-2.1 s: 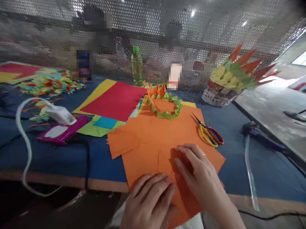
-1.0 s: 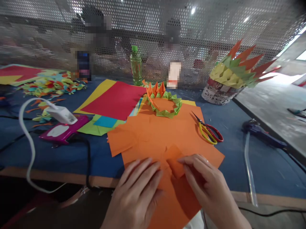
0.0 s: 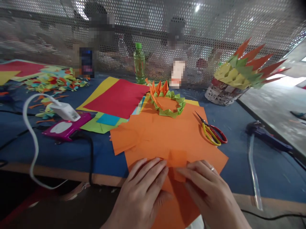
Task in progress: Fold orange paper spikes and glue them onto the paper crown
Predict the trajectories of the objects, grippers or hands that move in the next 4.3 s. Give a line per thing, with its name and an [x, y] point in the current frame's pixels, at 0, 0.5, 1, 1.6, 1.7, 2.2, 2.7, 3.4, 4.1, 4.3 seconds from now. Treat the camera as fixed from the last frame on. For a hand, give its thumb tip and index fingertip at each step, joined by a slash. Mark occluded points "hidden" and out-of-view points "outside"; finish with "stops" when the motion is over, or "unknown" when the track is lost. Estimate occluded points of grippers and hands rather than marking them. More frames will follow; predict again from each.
left hand: [167, 187]/[171, 169] [168, 190]/[169, 169] [164, 185]/[169, 171] [167, 181]/[170, 168] [168, 181]/[174, 170] [162, 177]/[177, 174] [163, 178]/[176, 177] [170, 172]/[173, 176] [170, 170]/[172, 175] [170, 169]/[172, 175]
right hand: [187, 178]/[177, 172] [184, 177]/[183, 175] [186, 174]/[180, 178] [184, 180]/[178, 182] [184, 180]/[179, 183] [187, 173]/[185, 174] [185, 176]/[185, 175] [187, 182]/[183, 180] stops

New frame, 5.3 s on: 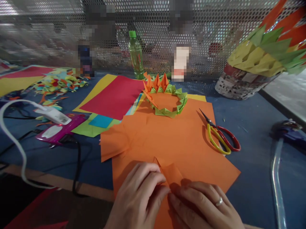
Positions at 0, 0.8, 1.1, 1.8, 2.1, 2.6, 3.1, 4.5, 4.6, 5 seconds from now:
small folded orange paper: [169, 178] [165, 181] [166, 181] [164, 178] [166, 180] [166, 182] [170, 186] [164, 181] stops
left hand: [159, 183]/[165, 185] [152, 176]/[151, 160] [151, 182]/[156, 174] [162, 213]/[167, 194] [165, 217]/[165, 197] [163, 216]/[165, 196] [158, 219]/[162, 200] [153, 218]/[159, 206] [155, 220]/[162, 204] [160, 216]/[164, 200]
right hand: [177, 201]/[170, 196] [179, 202]/[172, 199] [179, 201]/[172, 199] [181, 203]/[175, 203] [186, 205]/[178, 210] [188, 213]/[187, 223] [198, 197]/[181, 181] [171, 187]/[177, 196] stops

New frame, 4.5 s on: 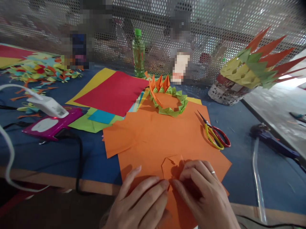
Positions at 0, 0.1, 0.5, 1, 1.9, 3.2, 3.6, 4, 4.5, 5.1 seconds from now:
small folded orange paper: [172, 173] [172, 172] [172, 172] [172, 172] [174, 175] [170, 174] [173, 180] [175, 181] [173, 179] [170, 174]
left hand: [167, 205]/[169, 195] [169, 206]/[172, 193] [171, 204]/[173, 190] [171, 201]/[172, 190] [170, 205]/[171, 200] [158, 196]/[169, 190] [162, 197]/[173, 178] [161, 198]/[171, 179] [165, 196]/[170, 179] [154, 196]/[164, 187]
right hand: [178, 178]/[184, 185] [177, 179]/[183, 186] [178, 178]/[183, 185] [185, 178]/[184, 176] [182, 177]/[184, 164] [195, 198]/[178, 185] [199, 191]/[182, 176] [201, 185]/[184, 168] [180, 198]/[175, 187] [179, 189]/[172, 187]

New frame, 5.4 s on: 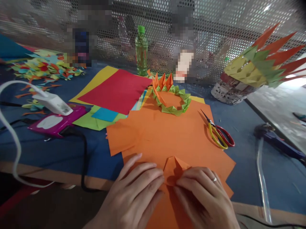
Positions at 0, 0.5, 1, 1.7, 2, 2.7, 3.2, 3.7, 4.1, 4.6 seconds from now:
left hand: [161, 187]/[167, 182] [164, 175]/[166, 179] [160, 172]/[162, 181] [161, 171]/[161, 180] [159, 172]/[161, 182] [156, 173]/[166, 167] [156, 180]/[182, 164] [158, 171]/[171, 169] [164, 187]/[175, 186] [165, 181]/[178, 182]
right hand: [180, 186]/[178, 185] [177, 181]/[180, 183] [175, 182]/[180, 183] [179, 178]/[181, 180] [179, 178]/[181, 180] [187, 175]/[183, 173] [191, 177]/[183, 172] [195, 184]/[190, 184] [190, 194]/[181, 186] [196, 187]/[187, 182]

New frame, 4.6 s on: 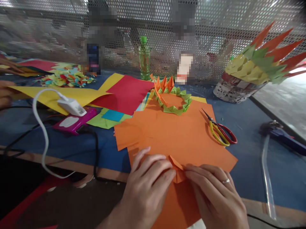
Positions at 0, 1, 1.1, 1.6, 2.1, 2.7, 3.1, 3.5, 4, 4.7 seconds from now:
left hand: [165, 172]/[178, 174] [165, 176]/[177, 181] [163, 176]/[175, 183] [170, 181]/[183, 181] [170, 177]/[178, 182] [169, 169]/[174, 172] [169, 170]/[174, 174] [170, 168]/[173, 173] [165, 165]/[169, 152] [160, 170]/[174, 151]
right hand: [196, 180]/[187, 175] [191, 180]/[182, 174] [191, 181]/[183, 176] [189, 184]/[184, 178] [189, 181]/[185, 180] [188, 175]/[190, 178] [189, 173]/[189, 178] [188, 172]/[190, 179] [189, 174]/[189, 172] [194, 174]/[188, 172]

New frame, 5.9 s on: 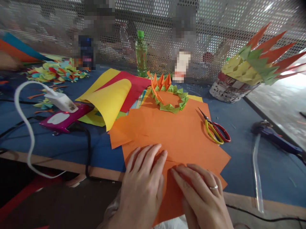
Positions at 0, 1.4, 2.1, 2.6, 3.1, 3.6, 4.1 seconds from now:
small folded orange paper: [169, 167] [170, 161] [172, 163] [174, 168] [175, 165] [177, 164] [178, 164]
left hand: [157, 167]/[167, 153] [161, 176]/[169, 171] [157, 173]/[175, 163] [170, 176]/[173, 164] [165, 169]/[173, 173] [168, 165]/[170, 171] [168, 165]/[169, 169]
right hand: [185, 189]/[173, 172] [183, 180]/[175, 163] [184, 181]/[175, 169] [190, 179]/[182, 175] [188, 176]/[182, 172] [188, 173]/[187, 174] [196, 170]/[192, 168]

